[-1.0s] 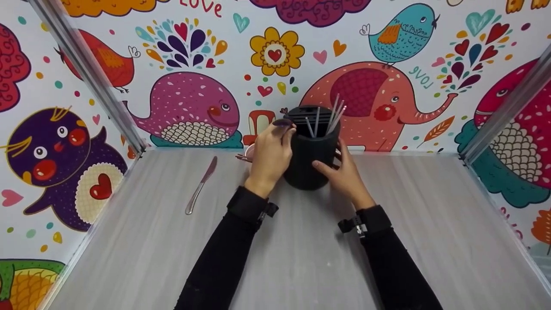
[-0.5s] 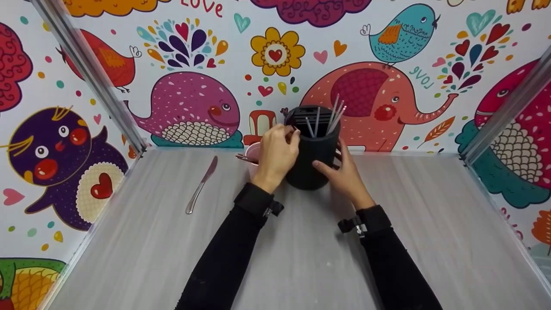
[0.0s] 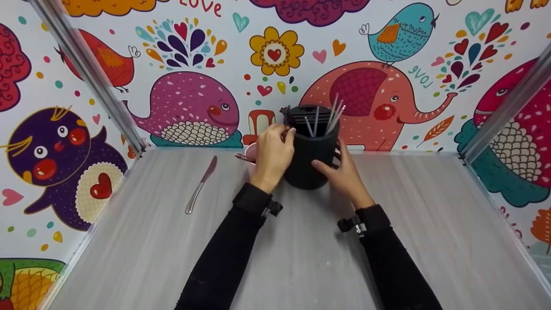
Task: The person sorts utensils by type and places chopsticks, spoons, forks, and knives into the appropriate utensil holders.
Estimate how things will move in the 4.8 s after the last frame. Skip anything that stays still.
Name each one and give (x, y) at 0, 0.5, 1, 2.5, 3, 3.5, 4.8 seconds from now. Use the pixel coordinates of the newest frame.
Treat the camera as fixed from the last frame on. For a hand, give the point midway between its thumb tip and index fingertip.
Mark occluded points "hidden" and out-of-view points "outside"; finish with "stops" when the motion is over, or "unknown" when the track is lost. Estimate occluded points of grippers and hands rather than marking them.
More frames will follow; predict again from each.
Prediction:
silver table knife: (201, 183) (201, 183) (201, 183) (202, 182) (202, 183) (206, 184) (213, 136)
left hand: (293, 135) (291, 140) (280, 153) (197, 194) (201, 198) (206, 198) (221, 145)
right hand: (325, 150) (326, 150) (326, 150) (326, 150) (325, 150) (326, 150) (323, 182)

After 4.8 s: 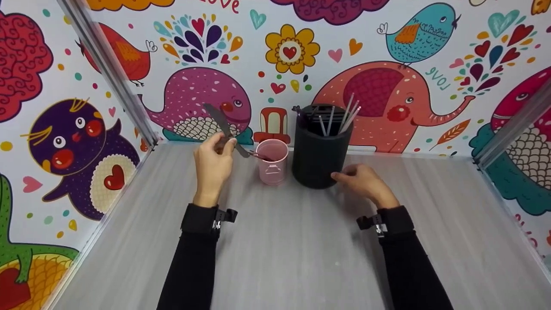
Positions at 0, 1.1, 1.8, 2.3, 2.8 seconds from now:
silver table knife: (227, 132) (277, 149) (279, 157) stops
left hand: (234, 141) (281, 151) (278, 164) stops
right hand: (334, 182) (294, 200) (288, 184) (285, 172) (281, 172)

